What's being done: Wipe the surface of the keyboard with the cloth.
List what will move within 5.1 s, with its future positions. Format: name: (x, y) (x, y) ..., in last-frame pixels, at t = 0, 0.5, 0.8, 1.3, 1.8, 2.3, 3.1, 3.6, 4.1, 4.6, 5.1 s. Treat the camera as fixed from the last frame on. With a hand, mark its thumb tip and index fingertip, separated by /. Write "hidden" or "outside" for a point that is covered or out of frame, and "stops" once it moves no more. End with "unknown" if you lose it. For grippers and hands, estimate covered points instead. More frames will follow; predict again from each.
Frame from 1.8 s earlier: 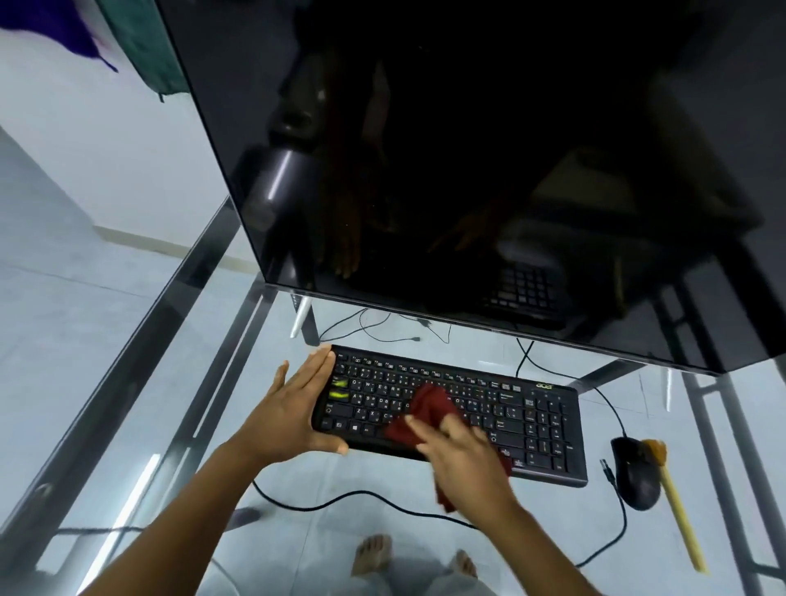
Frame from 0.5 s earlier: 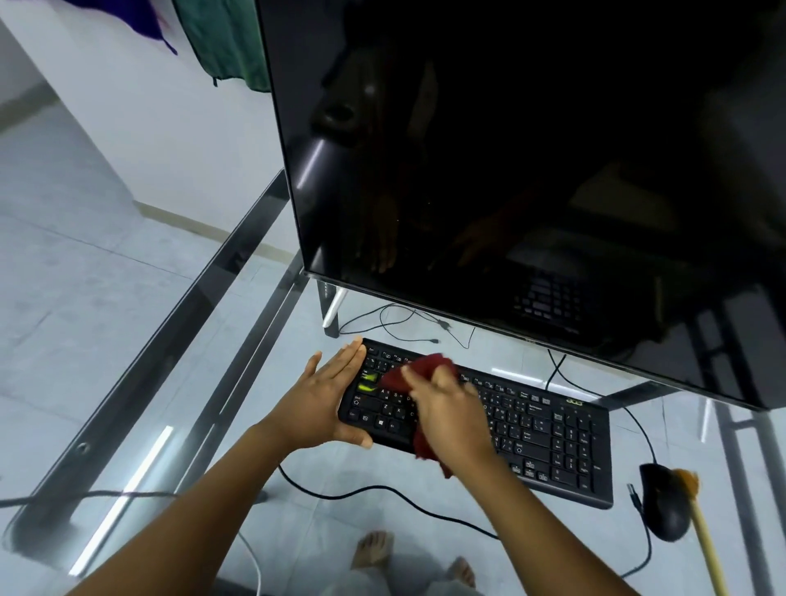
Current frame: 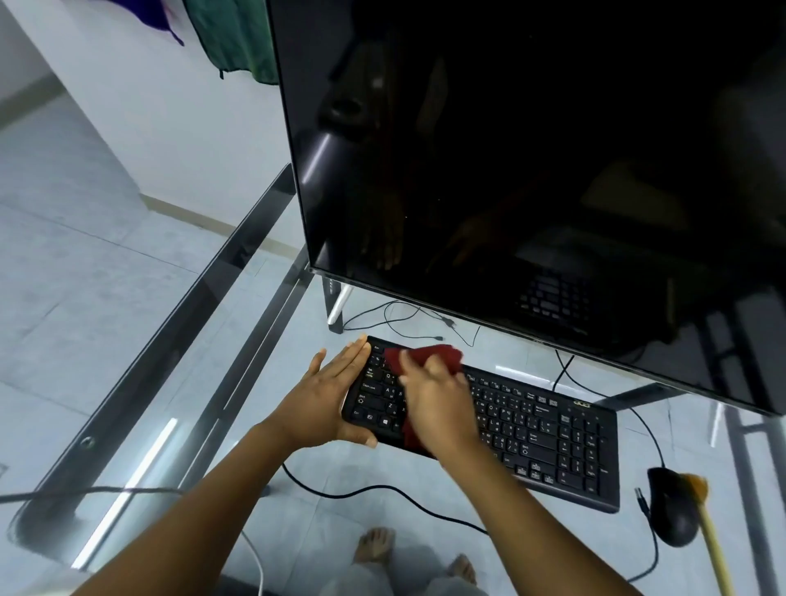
dark red cloth: (424, 362) (378, 384) (381, 378) (426, 364) (456, 374) (447, 395) (420, 400) (436, 382) (423, 349) (401, 353) (520, 386)
left hand: (382, 443)/(368, 341) (380, 442)/(367, 342) (380, 442)/(366, 341) (382, 441)/(366, 341) (382, 442)/(366, 340) (381, 444)/(367, 341) (379, 445)/(366, 339) (382, 439)/(369, 339) (382, 441)/(368, 339) (386, 438)/(363, 339) (463, 400)/(456, 357)
right hand: (403, 379)/(399, 351) (378, 421)/(354, 404) (384, 417)/(363, 393) (433, 360)/(424, 335) (453, 386)/(447, 351) (432, 434)/(420, 403) (413, 452)/(392, 416) (419, 414)/(415, 381) (414, 354)/(412, 331) (383, 375)/(380, 343) (520, 400)/(521, 368)

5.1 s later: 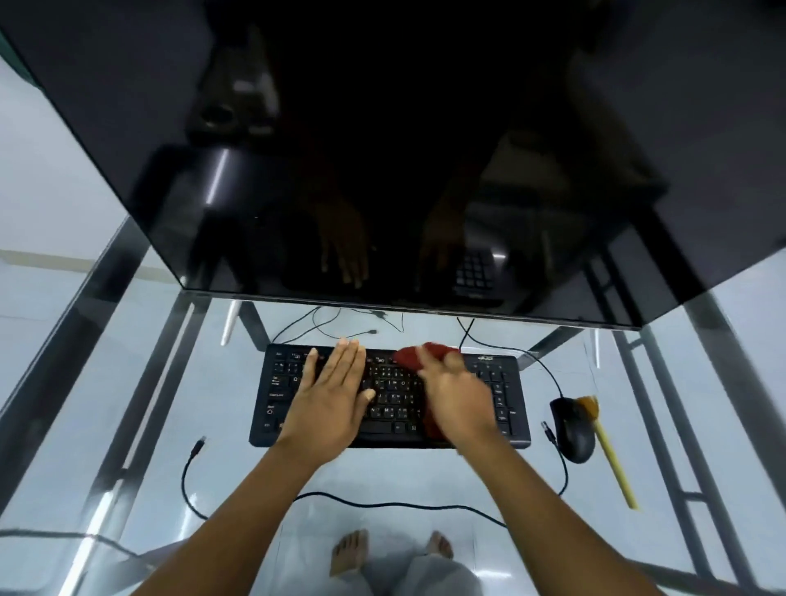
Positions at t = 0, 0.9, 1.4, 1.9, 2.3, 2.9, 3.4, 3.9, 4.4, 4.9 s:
dark red cloth: (424, 359) (492, 375) (466, 377) (480, 393) (493, 394) (499, 395) (455, 353) (504, 362) (507, 390) (463, 415)
left hand: (369, 386)/(359, 347) (379, 393)/(368, 355) (422, 411)/(404, 366) (428, 434)/(407, 364) (431, 447)/(407, 364) stops
right hand: (426, 371)/(423, 342) (451, 378)/(448, 358) (434, 397)/(431, 368) (467, 417)/(452, 395) (480, 410)/(475, 398) (459, 411)/(461, 382) (462, 368)/(454, 342) (511, 375)/(510, 351) (477, 404)/(470, 375) (435, 453)/(427, 414)

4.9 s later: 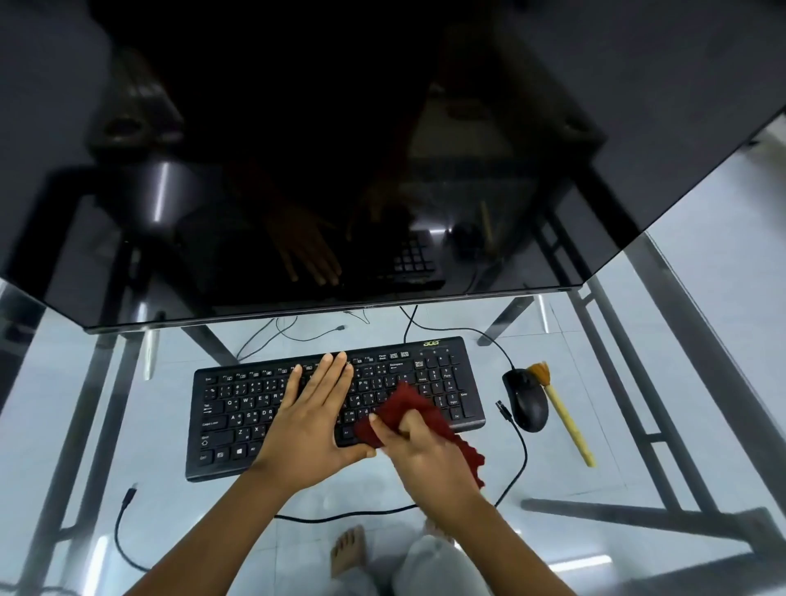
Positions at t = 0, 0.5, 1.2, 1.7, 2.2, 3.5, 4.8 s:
dark red cloth: (411, 408) (412, 349) (401, 362) (388, 344) (382, 351) (280, 412) (255, 427)
left hand: (379, 447)/(349, 365) (377, 447)/(349, 366) (367, 442)/(337, 360) (345, 438)/(311, 359) (255, 455)/(214, 371) (225, 476)/(182, 371) (240, 479)/(184, 372)
right hand: (388, 452)/(373, 414) (405, 361)/(400, 346) (408, 381)/(392, 361) (392, 351)/(394, 343) (377, 360)/(384, 354) (181, 439)/(191, 435) (242, 476)/(260, 454)

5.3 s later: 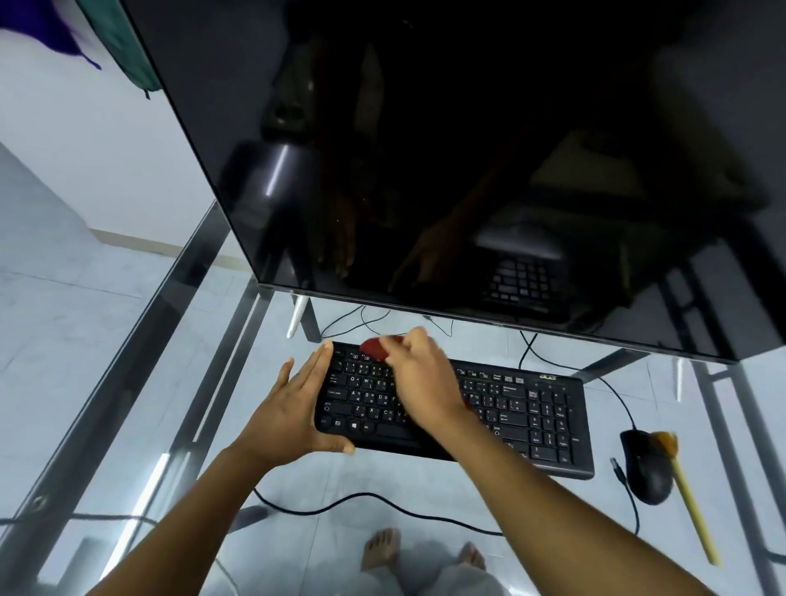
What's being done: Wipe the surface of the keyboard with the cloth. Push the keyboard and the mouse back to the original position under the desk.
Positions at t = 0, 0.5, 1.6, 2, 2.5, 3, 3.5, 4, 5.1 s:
dark red cloth: (378, 349) (375, 359) (540, 397) (565, 380) (556, 388) (536, 401) (692, 447) (764, 466) (763, 513)
left hand: (362, 450)/(329, 339) (364, 449)/(329, 337) (474, 441)/(454, 361) (489, 448)/(467, 367) (491, 449)/(469, 370) (491, 451)/(470, 369) (618, 448)/(591, 373) (638, 455)/(609, 394) (397, 441)/(333, 362)
right hand: (380, 355)/(386, 355) (372, 384)/(349, 365) (522, 380)/(527, 381) (537, 393)/(536, 395) (525, 411)/(508, 384) (514, 432)/(515, 408) (719, 401)/(714, 427) (759, 471)/(757, 457) (539, 470)/(575, 405)

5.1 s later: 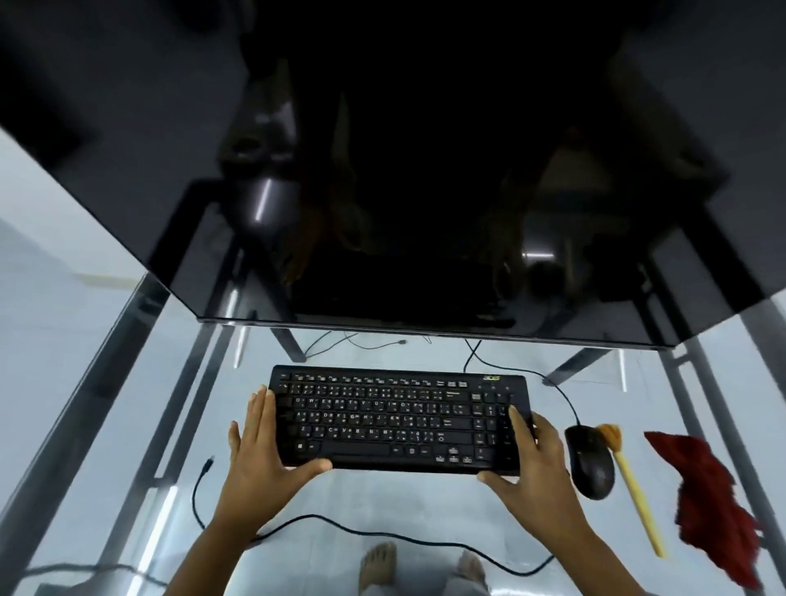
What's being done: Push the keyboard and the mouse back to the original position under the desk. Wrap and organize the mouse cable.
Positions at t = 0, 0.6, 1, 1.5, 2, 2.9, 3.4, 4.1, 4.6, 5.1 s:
black keyboard: (403, 419) (375, 375) (370, 358) (370, 357) (375, 363) stops
black computer mouse: (589, 461) (589, 461) (589, 461) (589, 461) (580, 443) (581, 371) (582, 366) (582, 376) stops
black USB cable: (368, 533) (368, 533) (368, 533) (368, 533) (368, 533) (368, 533) (368, 533) (368, 533) (371, 506) (412, 475)
left hand: (331, 461)/(272, 388) (304, 411)/(253, 361) (304, 383)/(253, 344) (306, 381)/(257, 343) (403, 394)/(384, 360) (444, 396)/(424, 359) (438, 399)/(419, 360) (256, 441)/(240, 419) (208, 464)/(212, 436) (309, 305)/(317, 293)
right hand: (480, 474)/(513, 407) (453, 427)/(499, 379) (448, 397)/(493, 357) (448, 389)/(492, 349) (574, 445)/(589, 416) (569, 378)/(587, 360) (573, 385)/(583, 360) (372, 424)/(363, 401) (324, 427)/(313, 402) (328, 359)/(305, 375)

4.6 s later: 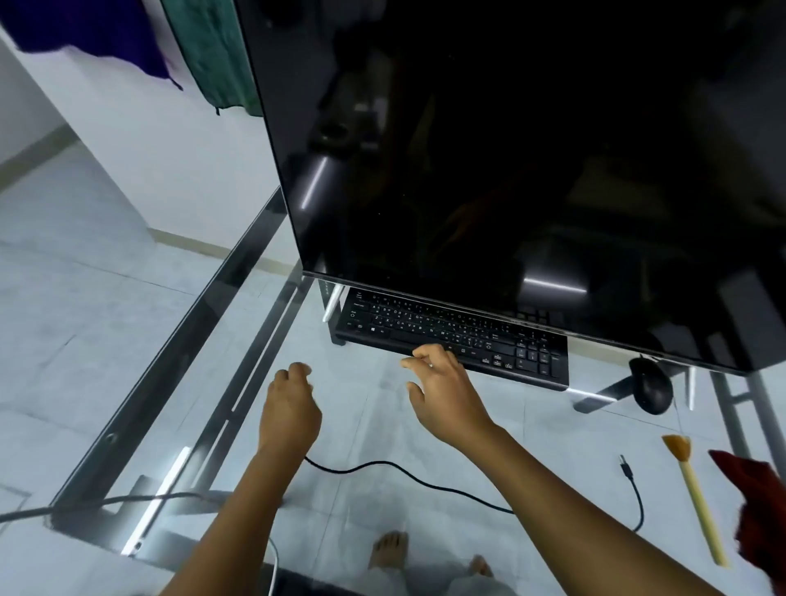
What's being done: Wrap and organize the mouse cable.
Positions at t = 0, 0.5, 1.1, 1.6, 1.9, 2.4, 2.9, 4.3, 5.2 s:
black USB cable: (415, 479) (476, 448) (663, 166) (581, 182) (652, 146) (555, 153) (606, 128) (575, 237) (574, 267)
left hand: (300, 397)/(305, 375) (453, 258)/(460, 249) outside outside outside outside outside (731, 131)/(739, 150) (651, 216)/(659, 225)
right hand: (411, 383)/(402, 360) (470, 303)/(449, 314) outside outside outside (739, 93)/(675, 120) (736, 54)/(706, 96) (738, 96)/(710, 108) (706, 211)/(682, 232)

